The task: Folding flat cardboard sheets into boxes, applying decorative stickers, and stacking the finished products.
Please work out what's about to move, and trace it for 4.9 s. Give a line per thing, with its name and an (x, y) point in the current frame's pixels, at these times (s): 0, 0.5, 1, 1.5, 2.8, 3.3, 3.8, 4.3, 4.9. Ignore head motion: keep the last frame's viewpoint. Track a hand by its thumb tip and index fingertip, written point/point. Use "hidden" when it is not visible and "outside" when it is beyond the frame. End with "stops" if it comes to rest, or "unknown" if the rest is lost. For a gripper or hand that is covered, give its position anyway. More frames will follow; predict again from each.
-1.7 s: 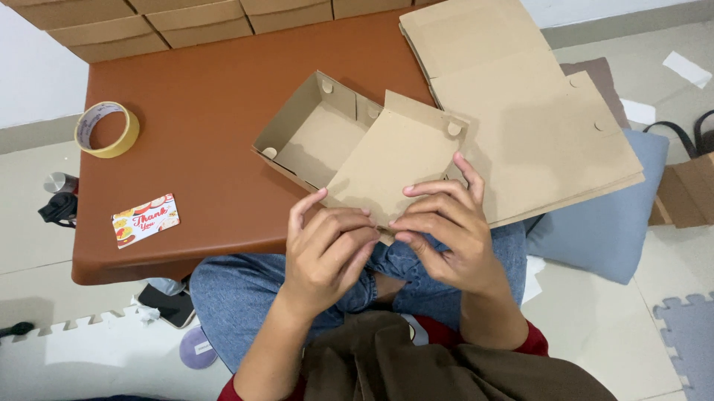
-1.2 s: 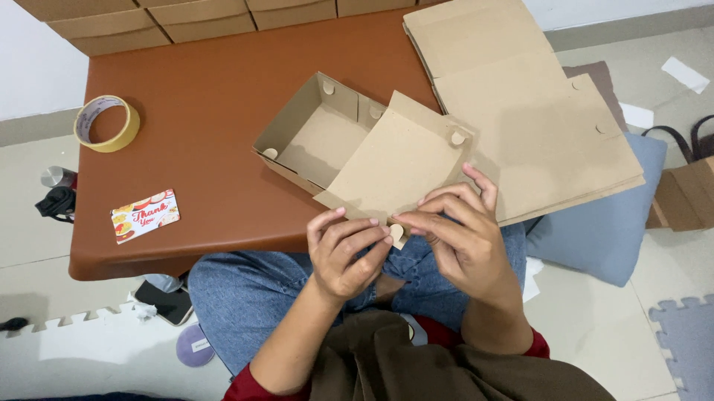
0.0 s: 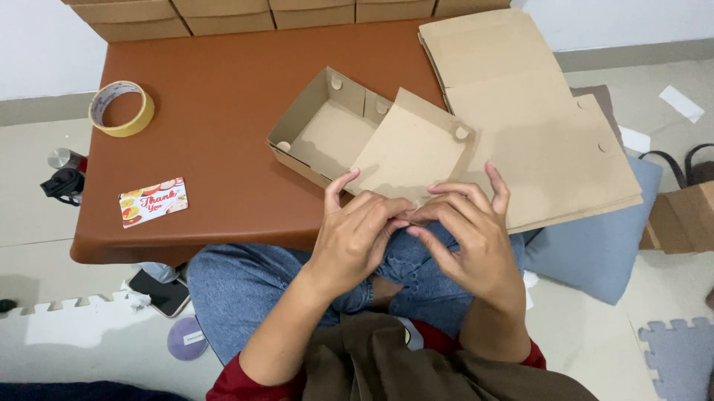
brown cardboard box with lid: (368, 143) (353, 132) (341, 119) (339, 134) stops
Thank You sticker: (153, 202) (153, 202) (153, 202) (143, 201) (153, 200) (153, 200) (156, 204) (151, 208) (336, 162)
left hand: (403, 219)/(411, 205) (273, 203)/(292, 184) (312, 205)/(322, 192) (121, 228)/(104, 196) (123, 219)/(127, 206) (133, 224)/(130, 208) (138, 221)/(135, 206) (116, 219)/(121, 201) (303, 161)/(311, 158)
right hand: (408, 233)/(412, 221) (414, 165)/(430, 129) (339, 214)/(345, 179) (172, 221)/(155, 207) (166, 200)/(168, 201) (171, 207)/(174, 205) (170, 196)/(173, 194) (179, 215)/(172, 210) (363, 162)/(360, 170)

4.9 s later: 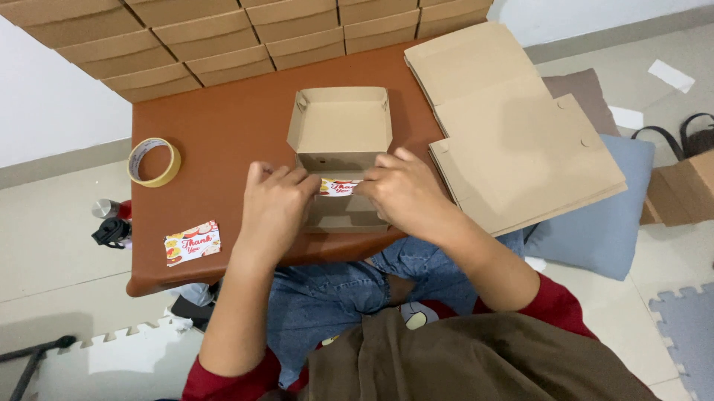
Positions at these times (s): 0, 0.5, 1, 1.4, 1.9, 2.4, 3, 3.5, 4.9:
brown cardboard box with lid: (340, 158) (340, 158) (341, 160) (333, 165) (346, 181) (348, 191) (349, 188) stops
left hand: (307, 191)/(315, 188) (321, 203)/(315, 201) (291, 139)/(291, 144) (284, 169)/(278, 172) (290, 182)/(284, 183) (299, 242)/(291, 203) (314, 240)/(311, 224) (320, 239)/(310, 223) (318, 235)/(311, 220)
right hand: (364, 185)/(363, 193) (357, 200)/(365, 205) (393, 141)/(398, 116) (390, 149)/(385, 128) (392, 156)/(379, 139) (419, 197)/(402, 165) (407, 211)/(390, 184) (406, 213)/(392, 194) (404, 210)/(394, 192)

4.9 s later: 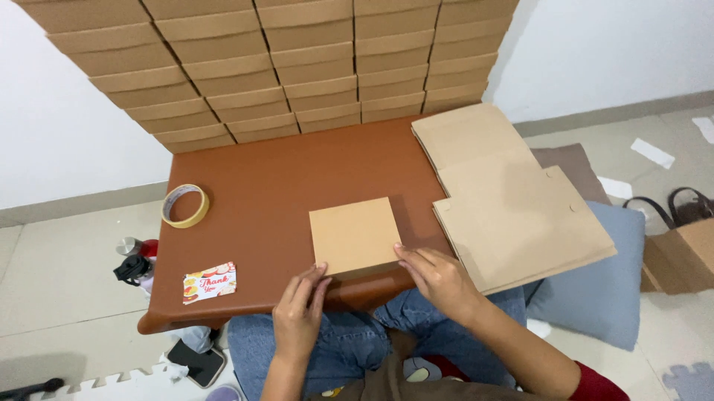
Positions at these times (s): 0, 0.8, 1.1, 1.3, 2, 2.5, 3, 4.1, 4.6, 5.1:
brown cardboard box with lid: (355, 236) (321, 20) outside outside outside hidden hidden hidden hidden hidden
flat die-cut cardboard sheet: (502, 194) (502, 194) (502, 194) (502, 194) (502, 194) (502, 194) (502, 194) (502, 194) (567, 152) (552, 159)
left hand: (326, 282)/(321, 268) (271, 74)/(271, 53) outside outside outside (360, 228)/(360, 203) (374, 233)/(367, 207) (453, 258)/(461, 238) (452, 257)/(461, 238) (455, 270)/(475, 252)
right hand: (407, 263)/(399, 246) (391, 68)/(381, 59) outside outside outside (392, 244)/(386, 218) (390, 250)/(389, 221) (470, 267)/(486, 242) (477, 257)/(484, 244) (511, 254)/(517, 254)

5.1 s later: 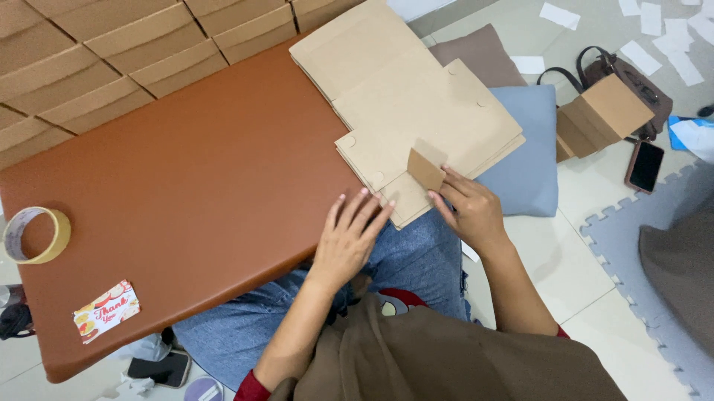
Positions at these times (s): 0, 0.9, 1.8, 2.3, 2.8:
flat die-cut cardboard sheet: (404, 106) (288, 187) (207, 208) (211, 206) (203, 215)
left hand: (377, 228)/(391, 204) (275, 281)/(250, 262) (219, 270)/(195, 260) (232, 284)/(191, 257) (226, 299)/(179, 274)
right hand: (433, 192)/(439, 190) (290, 260)/(282, 260) (276, 293)/(266, 246) (270, 306)/(242, 259) (330, 257)/(309, 240)

